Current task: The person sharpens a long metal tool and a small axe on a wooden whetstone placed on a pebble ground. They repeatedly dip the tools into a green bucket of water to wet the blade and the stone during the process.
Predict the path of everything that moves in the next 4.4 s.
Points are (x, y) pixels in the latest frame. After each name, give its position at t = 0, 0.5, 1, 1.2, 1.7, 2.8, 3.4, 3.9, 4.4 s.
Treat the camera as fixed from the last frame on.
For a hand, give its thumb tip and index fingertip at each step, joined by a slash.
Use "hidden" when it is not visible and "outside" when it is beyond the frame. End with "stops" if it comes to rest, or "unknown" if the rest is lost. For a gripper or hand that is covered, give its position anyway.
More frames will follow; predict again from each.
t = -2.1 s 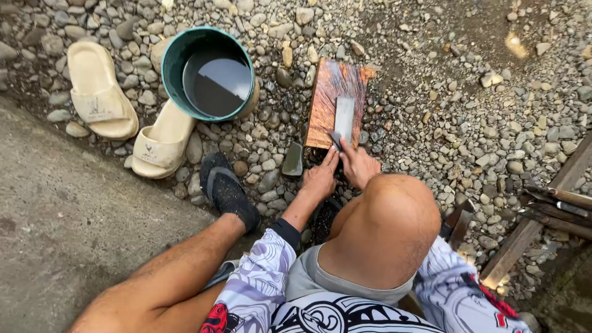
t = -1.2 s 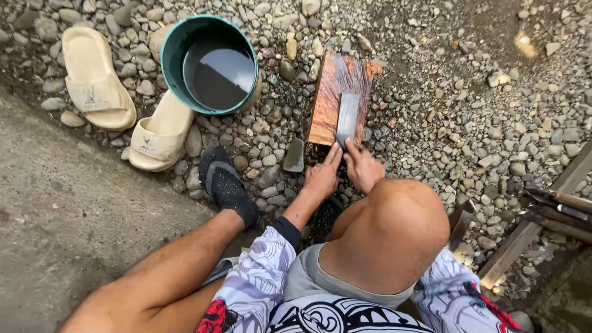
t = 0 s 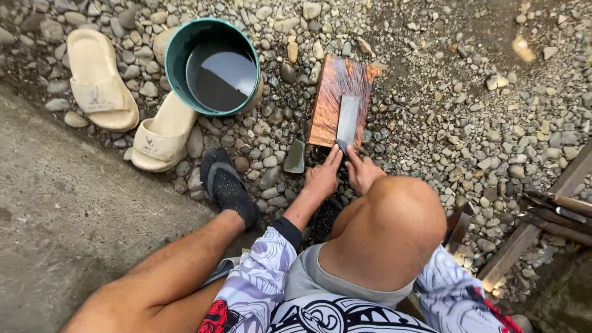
long rusty metal blade tool: (344, 148) (377, 155) (375, 171) (376, 173) (368, 176) (368, 132) hidden hidden (292, 118)
left hand: (334, 181)/(339, 150) (344, 146)/(338, 135) (368, 148)/(371, 146) (371, 149)/(373, 152) (353, 137)/(355, 149) (366, 129)/(365, 122) (403, 78)/(388, 53) (305, 107)/(301, 74) (278, 144)/(277, 120)
right hand: (349, 161)/(350, 145) (377, 133)/(363, 128) (393, 161)/(376, 159) (403, 167)/(388, 161) (390, 169)/(383, 155) (355, 143)/(359, 128) unknown

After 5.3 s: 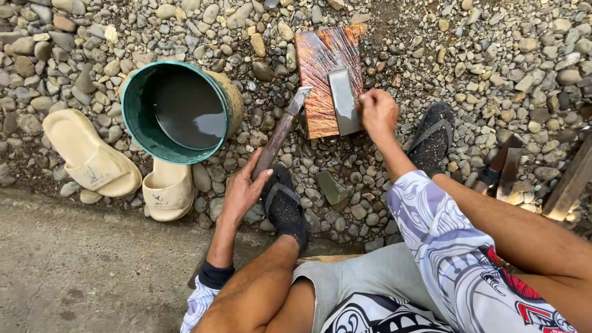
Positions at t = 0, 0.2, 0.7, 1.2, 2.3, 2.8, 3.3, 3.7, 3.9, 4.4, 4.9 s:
long rusty metal blade tool: (268, 155) (266, 157) (270, 161) (281, 159) (291, 160) (301, 158) (306, 150) (306, 143) (303, 161) (306, 147) (306, 142)
light grey rectangular whetstone: (344, 102) (344, 102) (329, 98) (329, 92) stops
left hand: (270, 171)/(258, 148) (268, 173)/(256, 151) (273, 174)/(261, 150) (283, 167)/(275, 145) (292, 174)/(283, 149) (300, 178)/(291, 152) (303, 172)/(294, 147) (305, 167)/(296, 141) (300, 186)/(290, 160) (305, 167)/(295, 141) (305, 163)/(295, 138)
right hand: (366, 96)/(368, 99) (368, 111)/(381, 113) (319, 126)/(334, 105) (330, 132)/(321, 106) (332, 144)/(323, 110) (331, 148)/(322, 111) (331, 134)/(325, 100) (330, 127)/(326, 94) (327, 152)/(319, 120) (333, 134)/(324, 95) (331, 131)/(326, 93)

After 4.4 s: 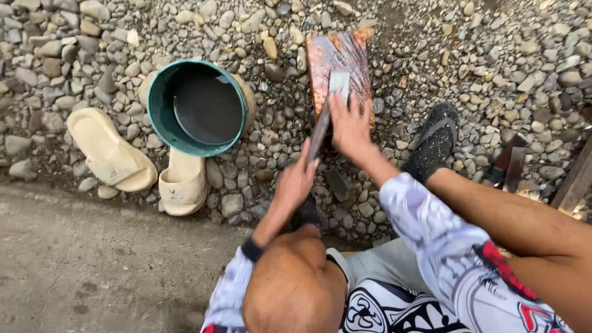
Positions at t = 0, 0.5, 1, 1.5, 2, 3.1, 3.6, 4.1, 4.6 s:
long rusty metal blade tool: (315, 143) (315, 139) (317, 134) (316, 148) (311, 160) (300, 178) (300, 156) (312, 143) (310, 151)
left hand: (315, 162)/(304, 138) (314, 159)/(304, 135) (315, 157)/(306, 132) (314, 170)/(305, 145) (309, 184)/(300, 160) (290, 178)/(308, 170) (299, 162)/(301, 147) (309, 170)/(301, 145) (305, 178)/(297, 153)
right hand: (341, 132)/(333, 94) (339, 129)/(334, 92) (342, 122)/(336, 88) (343, 136)/(332, 100) (340, 152)/(329, 116) (333, 132)/(328, 99) (338, 127)/(335, 97) (345, 139)/(337, 107) (341, 147)/(332, 114)

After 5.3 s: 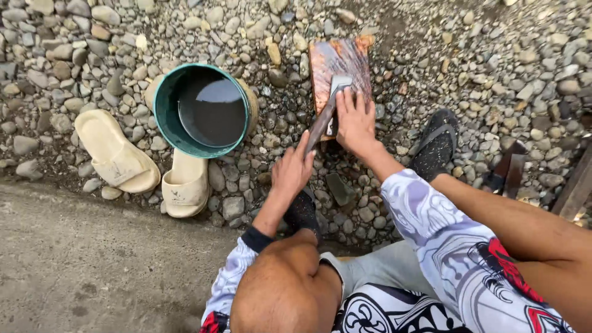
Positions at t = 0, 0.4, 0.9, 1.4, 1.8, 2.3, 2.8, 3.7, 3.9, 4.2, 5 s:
long rusty metal blade tool: (315, 132) (317, 130) (317, 128) (314, 132) (322, 120) (317, 137) (293, 153) (307, 146) (312, 142) (314, 142) (316, 139)
left hand: (313, 153)/(305, 130) (313, 152)/(305, 129) (312, 151)/(303, 128) (311, 157)/(301, 133) (316, 144)/(309, 119) (313, 161)/(304, 136) (295, 142)/(297, 130) (305, 164)/(299, 140) (314, 160)/(306, 137) stops
right hand: (343, 127)/(341, 91) (343, 124)/(341, 89) (344, 123)/(339, 86) (343, 128)/(338, 91) (351, 120)/(346, 80) (352, 135)/(341, 99) (347, 102)/(362, 78) (337, 124)/(349, 101) (333, 118)/(343, 95) (330, 122)/(337, 96) (320, 130)/(336, 93)

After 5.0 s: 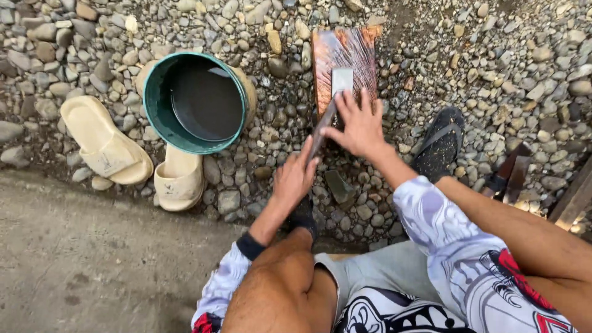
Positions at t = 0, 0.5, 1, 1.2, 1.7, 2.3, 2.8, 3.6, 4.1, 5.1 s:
long rusty metal blade tool: (316, 139) (317, 128) (315, 138) (313, 157) (320, 133) (318, 149) (311, 160) (310, 183) (326, 232) (353, 130)
left hand: (315, 160)/(308, 135) (316, 149)/(309, 123) (313, 162)/(306, 136) (314, 173)/(305, 148) (319, 157)/(309, 132) (320, 170)/(312, 144) (315, 157)/(320, 145) (295, 181)/(315, 184) outside/(337, 332) (327, 142)/(324, 130)
right hand: (321, 130)/(339, 92) (322, 119)/(342, 81) (319, 130)/(337, 92) (319, 148)/(335, 109) (325, 123)/(343, 83) (324, 143)/(339, 103) (356, 110)/(387, 74) (369, 112)/(355, 120) (378, 124)/(359, 140) unknown

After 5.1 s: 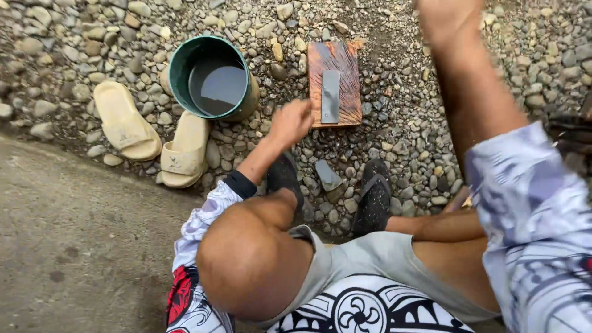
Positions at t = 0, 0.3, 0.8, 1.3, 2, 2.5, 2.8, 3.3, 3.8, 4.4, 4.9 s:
long rusty metal blade tool: (336, 110) (341, 103) (402, 133) (408, 120) (405, 133) (406, 142) (407, 141) (444, 155) (352, 70) (382, 141) (338, 93)
left hand: (313, 115)/(312, 107) (315, 129)/(314, 110) (315, 124)/(315, 112) (325, 123)/(314, 97) (318, 130)/(307, 109) stops

